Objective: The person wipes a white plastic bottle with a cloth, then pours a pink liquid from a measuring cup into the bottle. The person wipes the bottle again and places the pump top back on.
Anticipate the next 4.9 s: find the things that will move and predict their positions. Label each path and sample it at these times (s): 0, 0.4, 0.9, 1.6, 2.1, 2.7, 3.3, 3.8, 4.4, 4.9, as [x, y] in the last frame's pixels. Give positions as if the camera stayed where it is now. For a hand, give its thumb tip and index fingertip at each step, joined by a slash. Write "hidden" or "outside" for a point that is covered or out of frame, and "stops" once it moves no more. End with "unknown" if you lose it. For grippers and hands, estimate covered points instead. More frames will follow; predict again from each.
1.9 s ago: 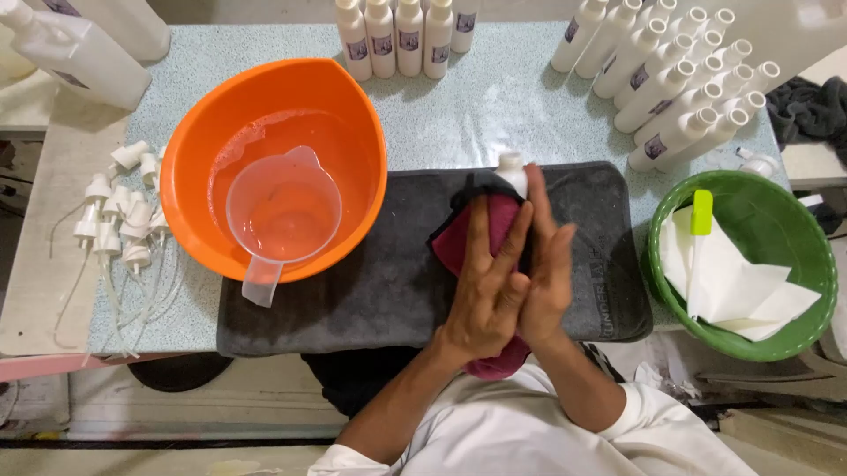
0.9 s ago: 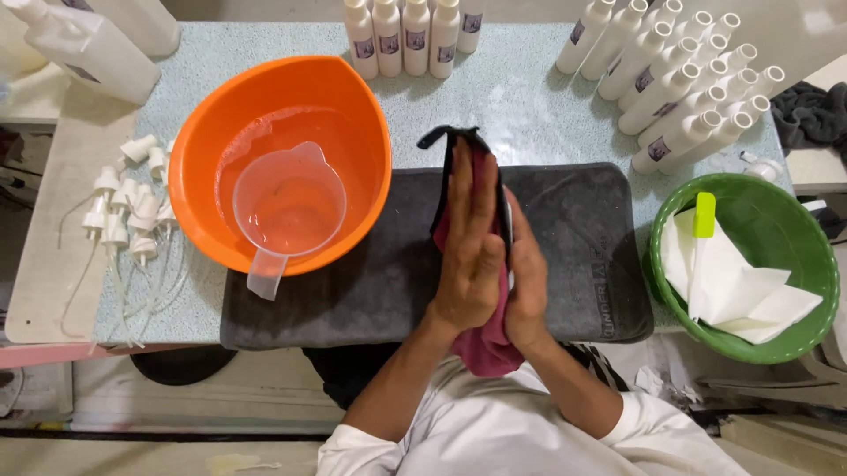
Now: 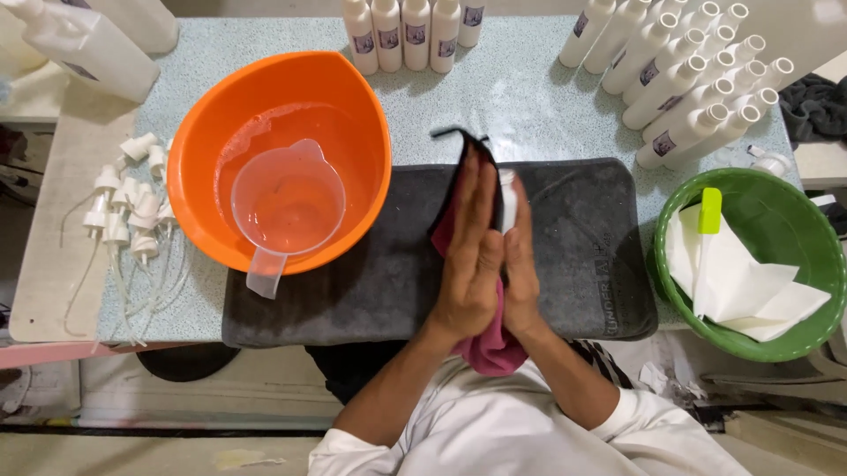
white plastic bottle: [507, 204] [513, 201] [536, 186] [553, 176] [541, 201] [498, 216] [496, 217] [517, 207] [529, 248] [503, 269]
pink and grey cloth: [490, 317] [485, 280] [496, 268] [486, 305] [482, 299] [491, 319] [492, 322] [502, 319] [493, 306] [480, 303]
left hand: [493, 234]/[486, 163] [506, 239]/[503, 181] [529, 257]/[527, 203] [473, 231]/[466, 204] [439, 227]/[433, 204] [485, 182]/[472, 125] [478, 201]/[462, 119] [481, 219]/[483, 177] [490, 240]/[508, 200] [466, 207]/[461, 237]
right hand: [514, 233]/[516, 180] [518, 233]/[520, 187] [562, 214]/[540, 162] [577, 174]/[537, 149] [565, 186]/[512, 178] [499, 226]/[486, 193] [495, 238]/[494, 194] [519, 213]/[523, 175] [506, 258]/[522, 219] [482, 275]/[477, 240]

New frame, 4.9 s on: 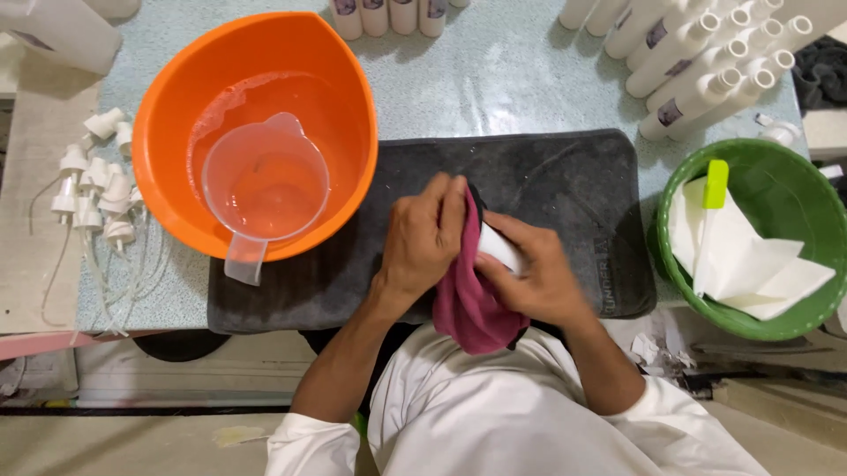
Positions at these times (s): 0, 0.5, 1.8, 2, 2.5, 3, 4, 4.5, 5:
white plastic bottle: [498, 247] [519, 239] [532, 241] [537, 243] [552, 155] [536, 158] [553, 78] [536, 84] [533, 85]
pink and grey cloth: [472, 284] [479, 272] [482, 275] [482, 281] [488, 267] [498, 268] [483, 280] stops
left hand: [457, 182]/[452, 215] [475, 176]/[458, 199] [489, 204]/[484, 218] [504, 208]/[496, 214] [456, 194]/[470, 180] [509, 202]/[512, 183] [479, 232]/[460, 217] [445, 237]/[452, 232] [446, 239]/[454, 231]
right hand: [475, 254]/[470, 217] [487, 252]/[480, 222] [511, 245]/[495, 212] [532, 223]/[493, 229] [587, 123]/[539, 122] [563, 140]/[530, 140] [527, 85]/[558, 39] [517, 92]/[546, 60] [504, 111]/[551, 58]

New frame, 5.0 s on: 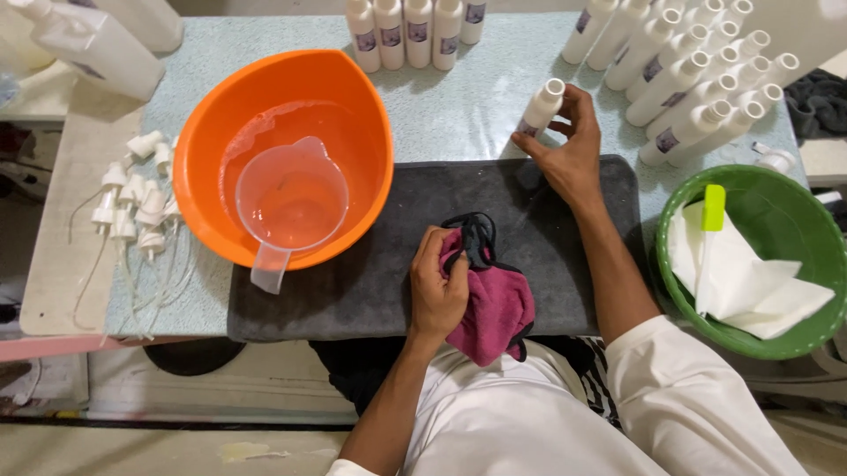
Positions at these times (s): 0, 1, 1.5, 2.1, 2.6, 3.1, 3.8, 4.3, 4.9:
white plastic bottle: [539, 114] [524, 155] [521, 164] stops
pink and grey cloth: [487, 291] [476, 297] [385, 327] [419, 316] [426, 316] [426, 322] [487, 312] stops
white spray pump with tube: hidden hidden hidden hidden [88, 231] [9, 265] [451, 181] [540, 206] [512, 253]
small clear cap: hidden hidden hidden hidden hidden hidden [452, 155] [529, 189] [486, 215]
left hand: [456, 254]/[464, 247] [462, 251]/[463, 239] [391, 322]/[389, 295] [135, 213]/[125, 221] [77, 205]/[109, 216] outside/[36, 251] [425, 312]/[443, 309] [504, 344]/[488, 285] [481, 220]/[477, 269]
right hand: [511, 137]/[555, 90] [508, 179]/[529, 128] [441, 255]/[443, 251] [415, 289]/[415, 277] [419, 291]/[418, 281] [437, 279]/[435, 277] [510, 206]/[468, 186] [565, 198]/[527, 191] [504, 228]/[510, 275]

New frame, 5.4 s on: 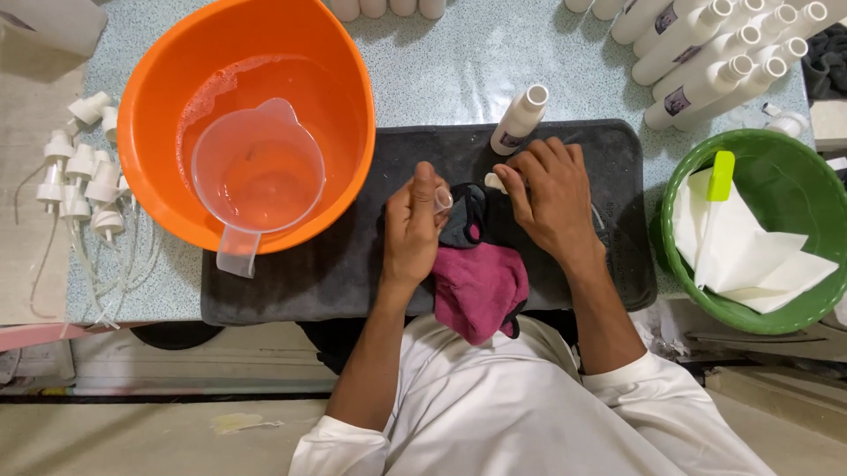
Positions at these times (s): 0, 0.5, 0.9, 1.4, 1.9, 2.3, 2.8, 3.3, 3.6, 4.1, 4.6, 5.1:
small clear cap: [441, 200] [474, 213] [521, 200] [497, 224] [482, 237] [480, 238] [477, 223] [482, 208] [480, 210] [475, 213] [469, 216] [462, 186]
left hand: [422, 168]/[447, 211] [462, 189]/[476, 220] [447, 238]/[486, 230] [440, 206]/[424, 246] [483, 254]/[474, 242] [486, 262]/[469, 259] [484, 251]/[478, 249] [457, 242]/[469, 228] [459, 216]/[474, 213] [464, 215]/[468, 204] [437, 237]/[444, 200] [444, 219]/[456, 210]
right hand: [497, 165]/[512, 177] [465, 235]/[477, 196] [516, 209]/[517, 180] [488, 239]/[490, 210] [492, 232]/[474, 227] [489, 236]/[476, 219] [490, 231]/[473, 219] [494, 205]/[493, 206] [468, 222]/[461, 215] [471, 220]/[462, 215] [475, 225]/[468, 219] [457, 233]/[462, 227]

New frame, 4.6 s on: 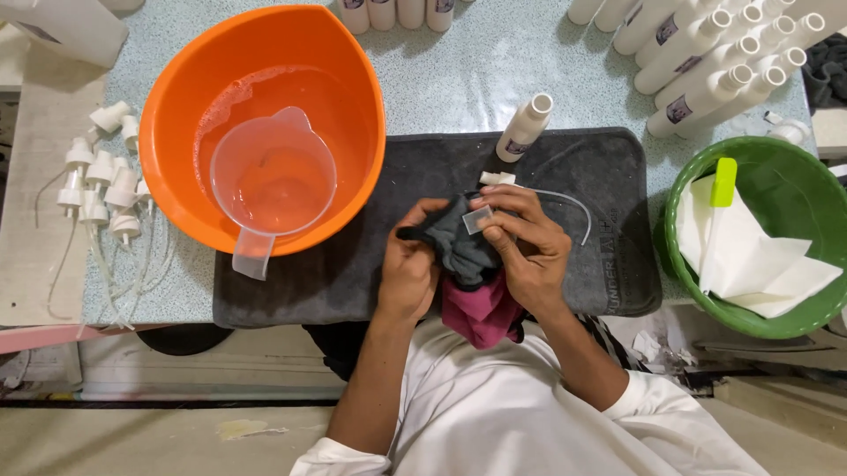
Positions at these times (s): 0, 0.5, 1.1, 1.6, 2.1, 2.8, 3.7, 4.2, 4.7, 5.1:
white spray pump with tube: [502, 180] [502, 180] [502, 180] [498, 181] [500, 209] [480, 223] [481, 198] [471, 203] [479, 200] [483, 191]
small clear cap: [476, 219] [469, 191] [462, 163] [448, 162] stops
left hand: [444, 242]/[451, 205] [451, 223]/[463, 214] [422, 240]/[439, 235] [419, 238]/[436, 233] [430, 242]/[429, 215] [447, 208]/[468, 211] [477, 243]/[457, 202] [481, 235]/[457, 205] [476, 229]/[444, 198] [465, 223]/[458, 201]
right hand: [481, 229]/[474, 223] [464, 237]/[469, 231] [467, 171]/[462, 140] [496, 188]/[490, 168] [495, 225]/[499, 192] [482, 235]/[479, 210] [488, 202]/[482, 179] [482, 205]/[468, 191] [474, 210]/[464, 188] [478, 192]/[463, 177]

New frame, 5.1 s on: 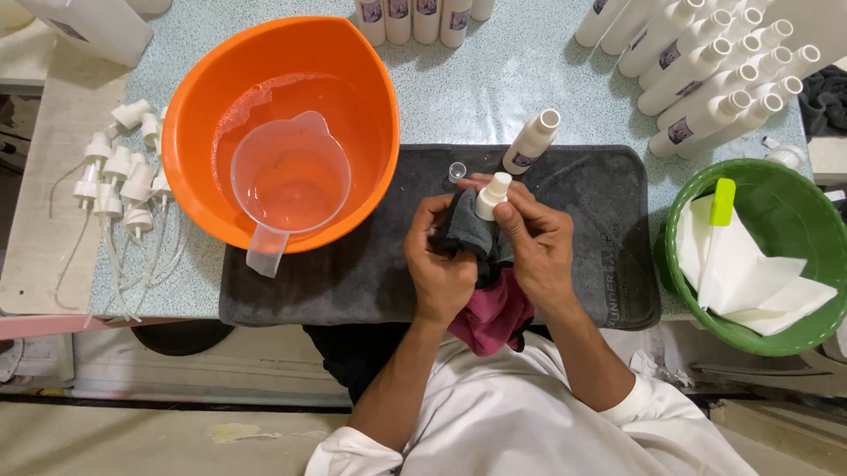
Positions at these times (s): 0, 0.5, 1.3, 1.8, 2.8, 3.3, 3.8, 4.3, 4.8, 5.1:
white plastic bottle: [531, 143] [531, 143] [531, 143] [531, 143] [531, 143] [531, 143] [526, 140] [530, 135] [440, 201] [404, 205]
pink and grey cloth: [484, 272] [482, 280] [485, 283] [541, 299] [606, 248] [592, 267] [562, 288] stops
white spray pump with tube: [492, 198] [520, 155] [527, 177] [500, 193] [475, 198] stops
clear plastic measuring cup: [290, 175] [290, 175] [290, 175] [290, 175] [290, 175] [290, 175] [290, 175] [282, 165] [280, 155] [279, 166]
left hand: [472, 230]/[466, 209] [461, 267]/[469, 244] [473, 281]/[468, 251] [545, 315]/[566, 298] [613, 274]/[595, 218] [561, 311]/[548, 302] [319, 273]/[216, 229] [276, 218]/[238, 212] [203, 123]/[209, 156] [191, 97]/[196, 142]
right hand: [487, 200]/[473, 186] [538, 155]/[502, 148] [516, 196]/[534, 158] [502, 207]/[502, 177] [599, 275]/[611, 205] [641, 285]/[579, 230] [505, 158]/[546, 84] [512, 148]/[555, 107] [436, 226]/[434, 169] [401, 229]/[403, 177]

